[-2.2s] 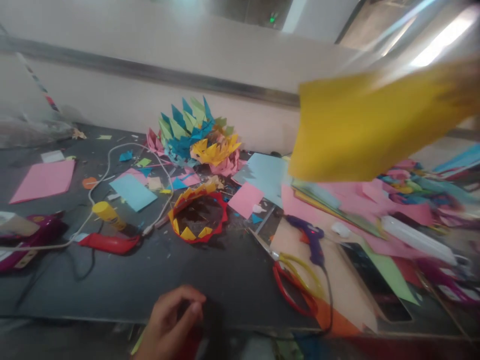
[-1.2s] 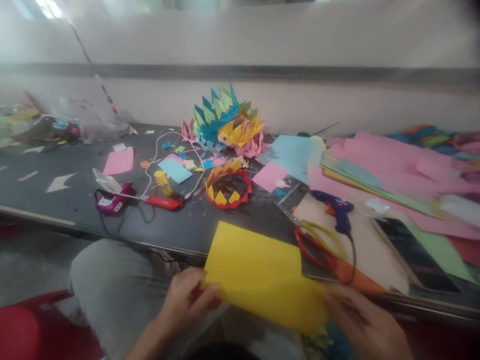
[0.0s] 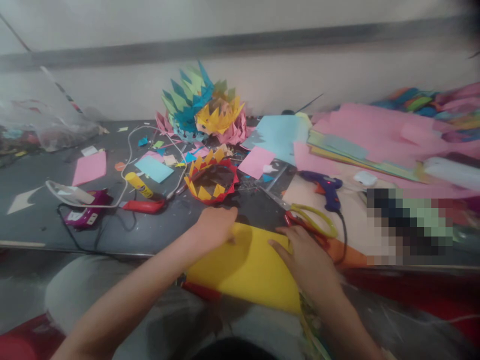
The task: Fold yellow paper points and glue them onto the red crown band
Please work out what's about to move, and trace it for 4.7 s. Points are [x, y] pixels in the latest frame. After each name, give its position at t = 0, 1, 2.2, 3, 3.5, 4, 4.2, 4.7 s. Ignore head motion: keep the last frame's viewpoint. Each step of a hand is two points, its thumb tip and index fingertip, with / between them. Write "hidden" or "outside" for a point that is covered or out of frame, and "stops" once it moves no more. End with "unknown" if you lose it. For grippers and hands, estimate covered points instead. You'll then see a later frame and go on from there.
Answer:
yellow paper sheet: [244, 265] [254, 241] [252, 247] [244, 251] [243, 244] [236, 220] [236, 221] [240, 218]
left hand: [232, 240]/[233, 221] [209, 227]/[207, 222] [208, 227]/[201, 225] [203, 227]/[193, 222] [203, 230]/[204, 216] [206, 212]/[211, 209] [221, 222]/[224, 219] [241, 247]/[226, 216]

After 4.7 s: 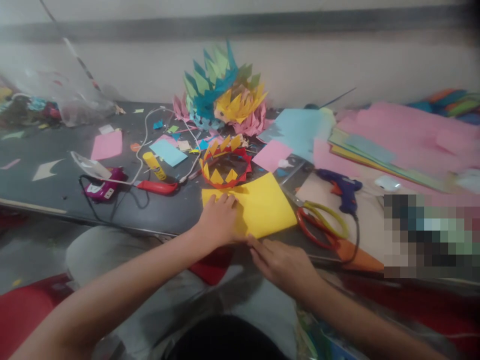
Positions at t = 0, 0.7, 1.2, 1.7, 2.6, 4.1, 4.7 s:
yellow paper sheet: [251, 209] [251, 211] [252, 203] [245, 205] hidden [246, 234] [252, 235]
left hand: [250, 236]/[237, 206] [253, 240]/[238, 203] [255, 226]/[246, 202] [224, 234]/[224, 205] [217, 224]/[184, 174] [209, 218]/[208, 216] [213, 215]/[217, 218]
right hand: [256, 248]/[250, 239] [301, 235]/[298, 219] [261, 237]/[256, 229] [262, 236]/[256, 229] unknown

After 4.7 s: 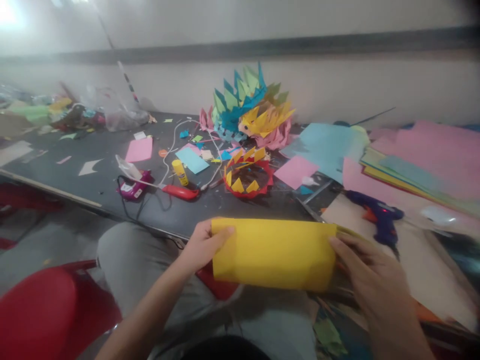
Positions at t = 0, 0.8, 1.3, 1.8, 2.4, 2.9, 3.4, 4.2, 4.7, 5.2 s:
yellow paper sheet: [273, 254] [266, 226] [269, 223] [268, 222] [269, 220] [273, 215] [270, 218] [267, 220] [300, 255] [312, 296]
left hand: [235, 228]/[236, 231] [253, 221]/[256, 219] [278, 250]/[260, 224] [279, 251]/[259, 225] [280, 251]/[260, 222] [281, 244]/[276, 216] [263, 259]/[261, 221] [259, 264]/[266, 265] [252, 237]/[248, 220] [272, 256]/[263, 271]
right hand: [328, 237]/[327, 239] [285, 192]/[285, 196] [284, 255]/[277, 248] [317, 245]/[314, 240] [330, 237]/[326, 235] [296, 247]/[291, 238] [298, 248]/[291, 239] [278, 262]/[272, 250] [342, 281]/[338, 290] [303, 253]/[291, 253]

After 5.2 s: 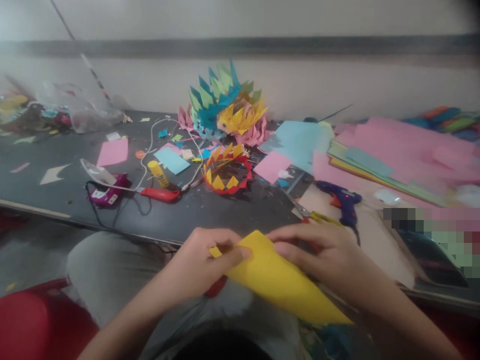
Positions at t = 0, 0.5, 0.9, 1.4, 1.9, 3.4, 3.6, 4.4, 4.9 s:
yellow paper sheet: [281, 280] [283, 280] [287, 257] [261, 240] [245, 221] [245, 217] stops
left hand: [246, 248]/[240, 263] [250, 251]/[242, 265] [216, 247]/[212, 255] [210, 231]/[206, 240] [203, 217]/[203, 218] [278, 230]/[253, 190] [276, 227]/[253, 190] [277, 227]/[253, 191] [263, 243]/[249, 201]
right hand: [273, 242]/[264, 243] [265, 234]/[262, 244] [322, 206]/[321, 209] [297, 204]/[295, 206] [261, 183]/[260, 188] [273, 194]/[270, 195] [282, 231]/[275, 230] [283, 226]/[279, 220] [281, 228]/[278, 228]

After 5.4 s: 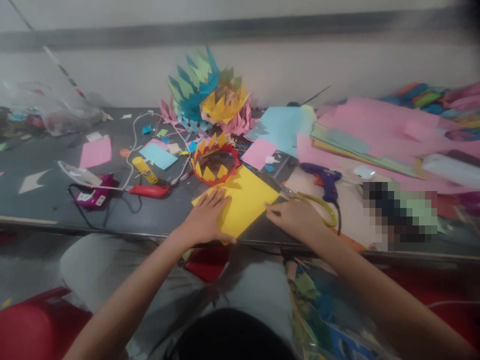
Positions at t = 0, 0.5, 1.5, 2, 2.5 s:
yellow paper sheet: [239, 203] [238, 203] [238, 203] [239, 210] [251, 216]
left hand: [234, 241]/[230, 197] [221, 245]/[225, 205] [247, 245]/[251, 234] [241, 238]/[242, 237] [205, 233]/[210, 230]
right hand: [269, 209]/[268, 213] [269, 208]/[268, 212] [272, 218]/[269, 213] [251, 236]/[249, 238] [269, 239]/[263, 240]

